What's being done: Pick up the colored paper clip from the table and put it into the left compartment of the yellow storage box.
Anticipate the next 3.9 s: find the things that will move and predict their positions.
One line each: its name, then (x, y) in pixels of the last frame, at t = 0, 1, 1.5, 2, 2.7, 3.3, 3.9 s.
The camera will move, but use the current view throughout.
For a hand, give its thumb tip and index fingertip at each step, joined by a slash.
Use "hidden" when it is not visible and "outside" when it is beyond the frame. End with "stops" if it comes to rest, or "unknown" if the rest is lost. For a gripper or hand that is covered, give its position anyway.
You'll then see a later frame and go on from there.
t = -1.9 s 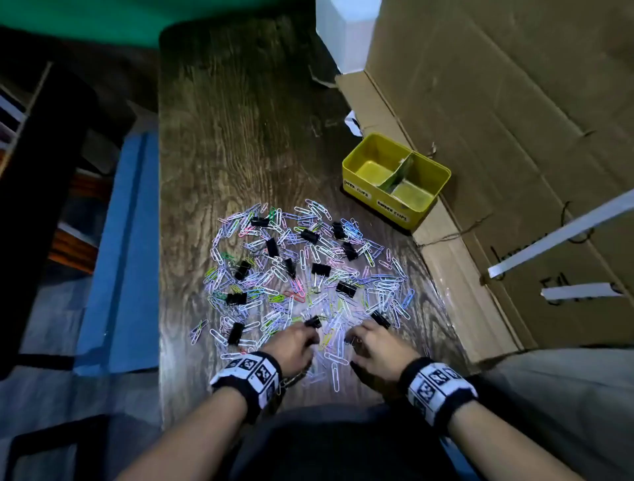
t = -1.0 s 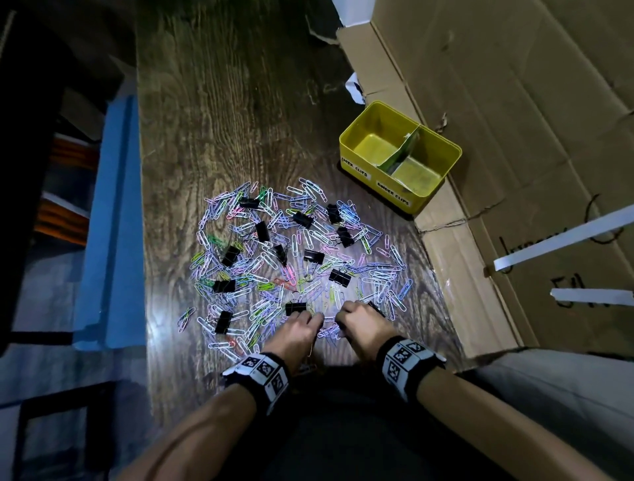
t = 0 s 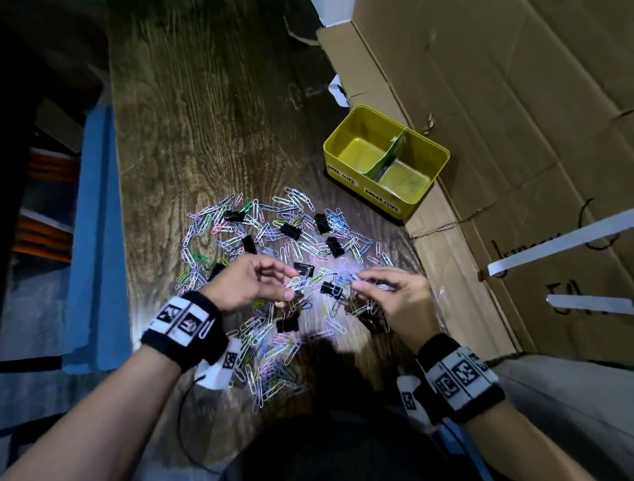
black binder clip: (371, 320) (371, 320) (376, 324) hidden hidden hidden (307, 315)
bunch of colored paper clips: (327, 281) (346, 145) (360, 159) stops
bunch of colored paper clips: (377, 290) (377, 290) (377, 290) (377, 290) (385, 305) (369, 294) (389, 278)
small bunch of paper clips: hidden hidden hidden hidden hidden (356, 298) (344, 269)
left hand: (294, 298)/(297, 278) (323, 145)/(331, 142) (383, 345)/(384, 316) (335, 323)/(334, 321) (376, 297)/(405, 257) (353, 287)/(355, 288) (342, 261)/(347, 256)
right hand: (354, 285)/(357, 275) (351, 143)/(355, 140) (388, 198)/(386, 193) (412, 357)/(421, 359) (377, 324)/(411, 278) (375, 304)/(375, 291) (390, 275)/(397, 264)

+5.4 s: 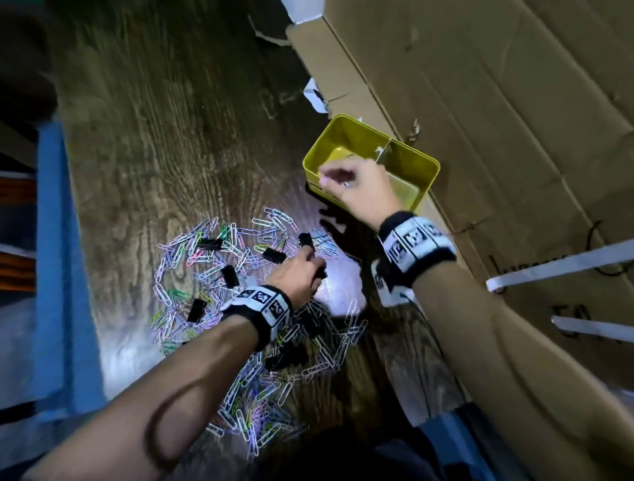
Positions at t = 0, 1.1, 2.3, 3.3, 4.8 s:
bunch of pale paper clips: hidden (343, 334) (320, 233) (337, 176) (337, 176)
bunch of pale paper clips: hidden (349, 326) (385, 234) (338, 162) (344, 170)
left hand: (316, 278)/(320, 264) (327, 327)/(340, 316) (308, 242)/(311, 229) (324, 214)/(335, 203) (335, 315)/(341, 290)
right hand: (320, 183)/(319, 172) (350, 344)/(349, 314) (375, 246)/(379, 249) (335, 160)/(340, 143) (349, 330)/(354, 288)

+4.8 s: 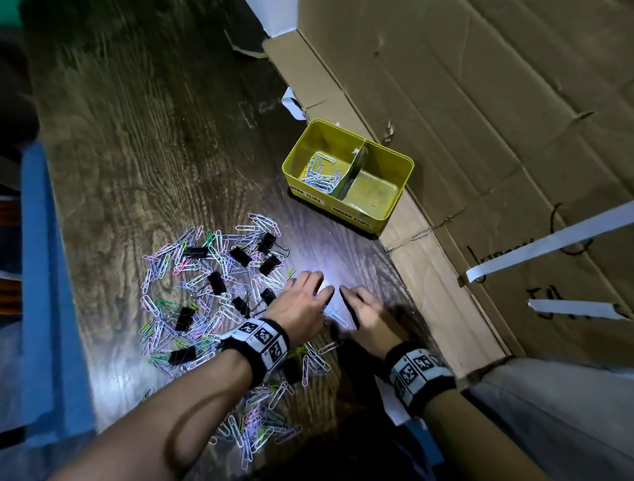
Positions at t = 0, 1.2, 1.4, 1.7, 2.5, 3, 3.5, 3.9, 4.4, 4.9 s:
black binder clip: (292, 370) (292, 370) (292, 370) (292, 370) (292, 370) (290, 376) (274, 364) (257, 351) stops
small bunch of paper clips: (331, 309) (309, 298) (306, 290) (304, 203) hidden hidden hidden hidden hidden hidden
bunch of blue and white paper clips: (341, 313) (322, 299) (329, 290) (346, 226) (314, 166) (319, 177) (319, 177) hidden hidden hidden
bunch of pink and white paper clips: hidden hidden hidden hidden hidden hidden hidden (266, 408) (294, 381) (304, 365)
bunch of green and white paper clips: hidden hidden hidden hidden hidden hidden (301, 349) (301, 357) (304, 385) (314, 361)
left hand: (322, 314)/(327, 289) (305, 299)/(304, 295) (302, 290)/(300, 283) (302, 199)/(304, 195) (292, 230)/(295, 229) (294, 396)/(293, 354) (280, 375)/(273, 336) (262, 401)/(258, 384) (298, 401)/(283, 401) (283, 374)/(301, 348)
right hand: (338, 329)/(341, 287) (341, 307)/(333, 301) (334, 295)/(343, 302) (340, 243)/(343, 250) (314, 177)/(324, 158) (315, 334)/(312, 320) (310, 361)/(309, 336) (300, 385)/(311, 321) (294, 423)/(305, 342) (306, 396)/(314, 345)

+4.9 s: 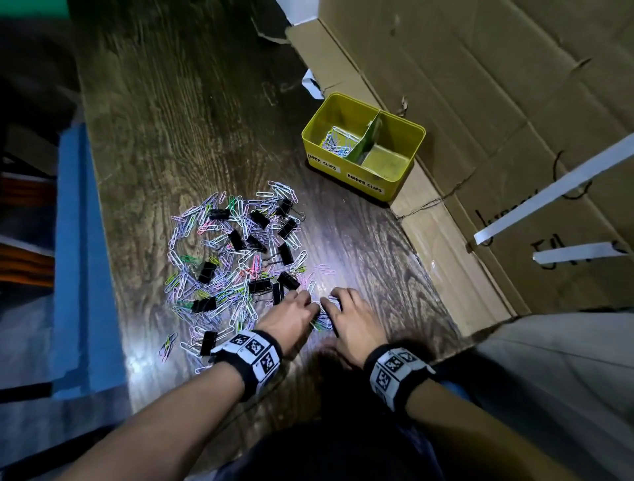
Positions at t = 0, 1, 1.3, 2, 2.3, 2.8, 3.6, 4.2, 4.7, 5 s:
bunch of pink and white paper clips: (316, 317) (302, 194) (333, 119) hidden hidden hidden hidden hidden hidden hidden
bunch of green and white paper clips: (326, 315) (337, 179) (353, 84) (338, 138) (338, 138) (338, 138) hidden hidden hidden hidden
small bunch of paper clips: hidden hidden hidden hidden (296, 313) (296, 300) (295, 280) (323, 113) hidden hidden
small bunch of paper clips: hidden hidden hidden hidden (326, 306) (325, 297) (325, 285) (367, 117) (337, 133) (339, 137)
left hand: (296, 323)/(314, 302) (307, 191)/(307, 181) (337, 106)/(337, 99) (305, 287)/(310, 282) (278, 293)/(288, 290) (309, 314)/(310, 292) (292, 277)/(292, 266) (326, 116)/(327, 110) (320, 170)/(328, 168) (314, 284)/(324, 251)
right hand: (318, 345)/(326, 301) (347, 182)/(347, 174) (359, 83)/(365, 79) (324, 142)/(321, 129) (328, 307)/(333, 302) (322, 326)/(321, 286) (335, 294)/(339, 301) (366, 119)/(362, 120) (341, 125)/(346, 124) (328, 150)/(319, 145)

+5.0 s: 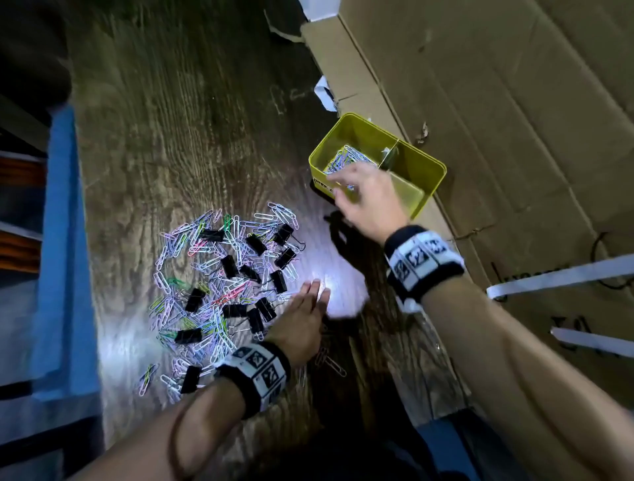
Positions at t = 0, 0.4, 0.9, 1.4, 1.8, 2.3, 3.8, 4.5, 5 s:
bunch of colored paper clips: hidden (320, 349) (316, 342) (309, 341) (303, 336) (298, 318) (348, 169) (348, 169) hidden
bunch of colored paper clips: hidden hidden hidden hidden hidden hidden hidden (305, 365) (288, 359)
left hand: (308, 324)/(323, 287) (291, 368)/(312, 334) (308, 364)/(308, 312) (286, 348)/(295, 332) (292, 339)/(293, 333) (288, 329)/(287, 315) (295, 343)/(312, 326) (279, 384)/(294, 347) (266, 353)/(266, 330)
right hand: (337, 189)/(327, 180) (335, 375)/(331, 310) (304, 376)/(338, 302) (312, 353)/(312, 331) (320, 341)/(323, 339) (333, 316)/(335, 309) (330, 246)/(342, 243) (305, 386)/(317, 330) (290, 390)/(307, 322)

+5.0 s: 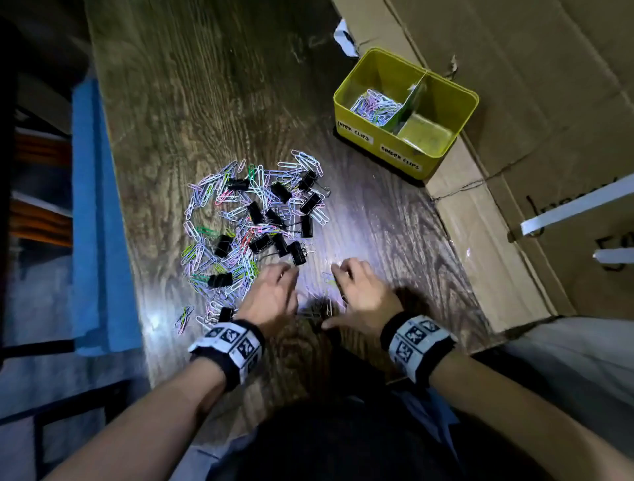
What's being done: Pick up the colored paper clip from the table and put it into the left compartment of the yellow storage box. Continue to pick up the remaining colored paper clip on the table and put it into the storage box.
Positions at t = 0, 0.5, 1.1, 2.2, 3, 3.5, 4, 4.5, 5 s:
black binder clip: (226, 315) (226, 315) (226, 315) (226, 315) (214, 316) (206, 317) (207, 306) (187, 282) (187, 282)
bunch of colored paper clips: (317, 300) (323, 296) (322, 291) (368, 97) (371, 109) stops
left hand: (296, 292)/(295, 274) (314, 313)/(314, 281) (311, 296)/(309, 294) (349, 87)/(359, 87) (245, 325)/(242, 305) (211, 326)/(196, 305) (200, 310)/(203, 302) (205, 328)/(182, 308) (252, 349)/(252, 331)
right hand: (321, 325)/(335, 265) (328, 312)/(329, 282) (334, 288)/(340, 287) (371, 86)/(378, 75) (334, 311)/(325, 307) (330, 320)/(320, 312) (298, 316)/(287, 314) (322, 305)/(323, 292) (351, 323)/(353, 326)

